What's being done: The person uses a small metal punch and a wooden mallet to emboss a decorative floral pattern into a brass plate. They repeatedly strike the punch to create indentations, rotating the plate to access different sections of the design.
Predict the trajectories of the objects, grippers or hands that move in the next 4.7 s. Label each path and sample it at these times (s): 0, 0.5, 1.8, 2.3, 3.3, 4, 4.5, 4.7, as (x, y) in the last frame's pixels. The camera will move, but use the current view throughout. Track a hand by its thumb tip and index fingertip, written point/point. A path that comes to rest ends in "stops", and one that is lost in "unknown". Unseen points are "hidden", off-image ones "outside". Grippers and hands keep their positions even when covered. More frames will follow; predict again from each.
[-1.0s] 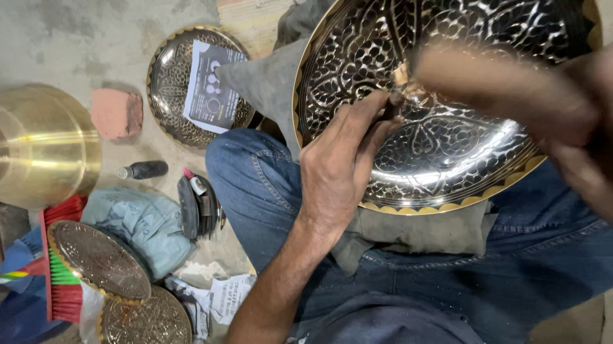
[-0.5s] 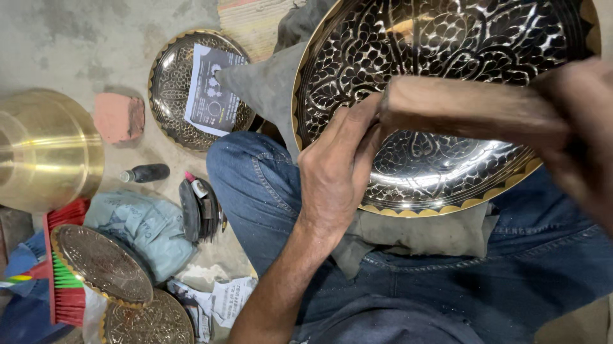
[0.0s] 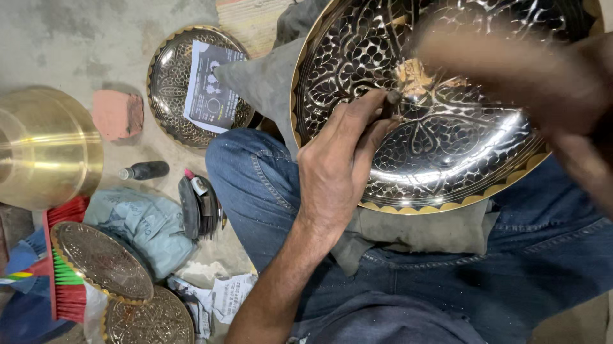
wooden mallet: (498, 69) (531, 60) (498, 74) (524, 69) (483, 108) (485, 110) (496, 109) (489, 114)
right hand: (530, 131)/(533, 98) (528, 126)/(529, 91) (526, 129)/(534, 93) (522, 128)/(527, 90) (538, 130)/(548, 110) (535, 141)/(540, 115) (526, 142)/(528, 110) (526, 142)/(528, 109)

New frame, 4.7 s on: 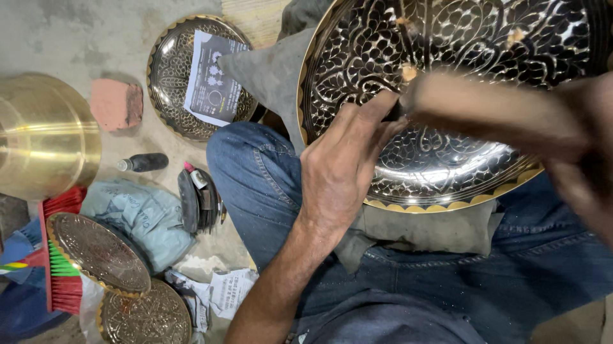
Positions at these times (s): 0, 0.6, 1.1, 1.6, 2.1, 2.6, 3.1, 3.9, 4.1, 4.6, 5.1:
wooden mallet: (496, 113) (593, 70) (543, 88) (537, 81) (549, 83) (531, 88) (526, 90) (476, 138) (496, 120) (498, 122) (523, 91)
small metal punch: (400, 105) (403, 105) (402, 103) (404, 104) (403, 105) (403, 105) (405, 109) (391, 124) (388, 128) (394, 122) (395, 122)
left hand: (395, 127)/(387, 94) (396, 131)/(389, 94) (395, 130)/(386, 97) (394, 128)/(389, 95) (397, 131)/(387, 98) (391, 130)/(385, 99) (393, 131)/(391, 94) (376, 147)/(373, 117) (386, 142)/(379, 115) (388, 142)/(382, 110) (390, 143)/(383, 115)
right hand: (533, 142)/(536, 109) (533, 141)/(534, 108) (543, 145)/(543, 111) (536, 143)/(536, 109) (542, 149)/(541, 117) (548, 153)/(546, 121) (549, 159)/(549, 126) (531, 151)/(536, 103) (537, 140)/(539, 97) (543, 145)/(550, 107) (539, 149)/(541, 120)

